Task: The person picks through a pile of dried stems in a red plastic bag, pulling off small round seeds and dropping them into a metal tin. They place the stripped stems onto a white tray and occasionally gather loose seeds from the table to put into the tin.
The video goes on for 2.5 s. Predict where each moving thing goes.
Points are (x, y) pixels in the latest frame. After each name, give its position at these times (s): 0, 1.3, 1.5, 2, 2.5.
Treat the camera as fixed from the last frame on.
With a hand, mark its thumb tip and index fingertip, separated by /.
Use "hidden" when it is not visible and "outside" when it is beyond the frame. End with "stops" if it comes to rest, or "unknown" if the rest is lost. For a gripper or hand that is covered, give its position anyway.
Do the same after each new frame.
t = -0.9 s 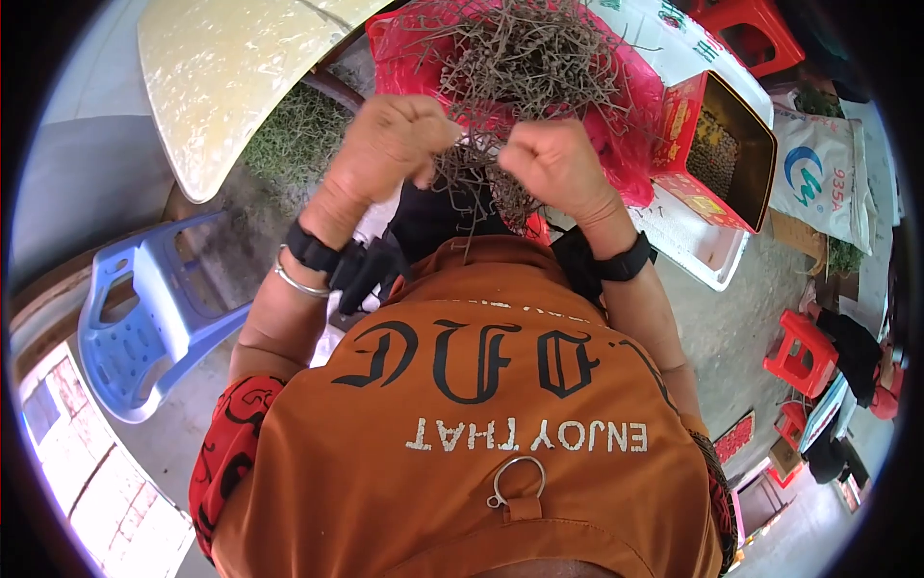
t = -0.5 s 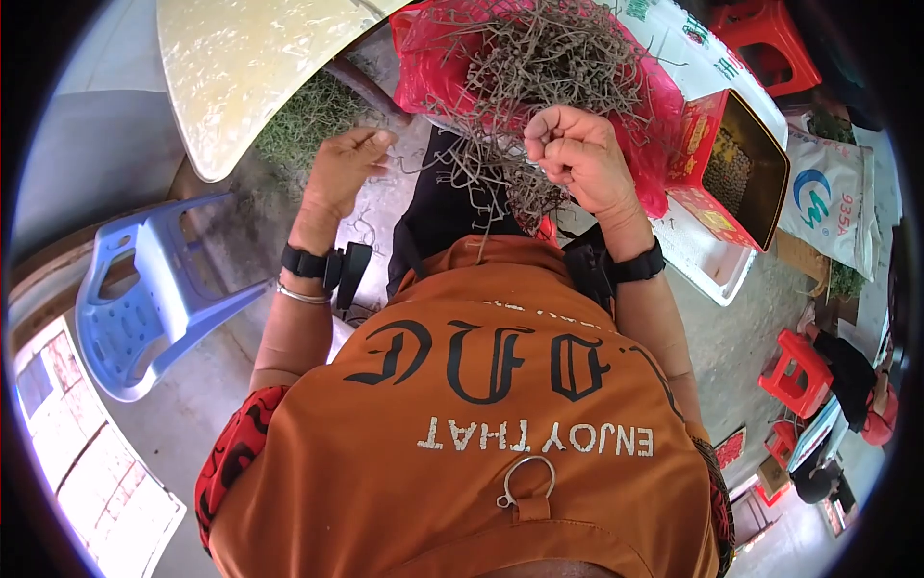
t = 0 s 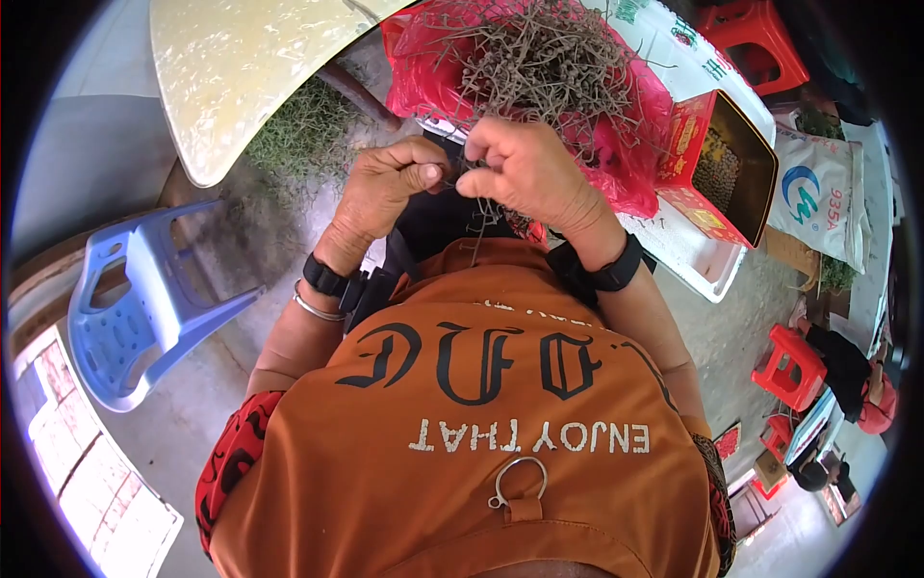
tangled bunch of dried stems: (495, 195) (501, 175) (494, 172) (492, 178) (495, 180)
left hand: (440, 168)/(447, 167) (427, 223)/(417, 204) (430, 169)/(423, 168) (451, 133)/(458, 131) (449, 120)/(459, 119)
right hand: (467, 177)/(487, 162) (554, 138)/(547, 137) (548, 138)/(540, 133) (501, 136)/(505, 127) (495, 152)/(499, 127)

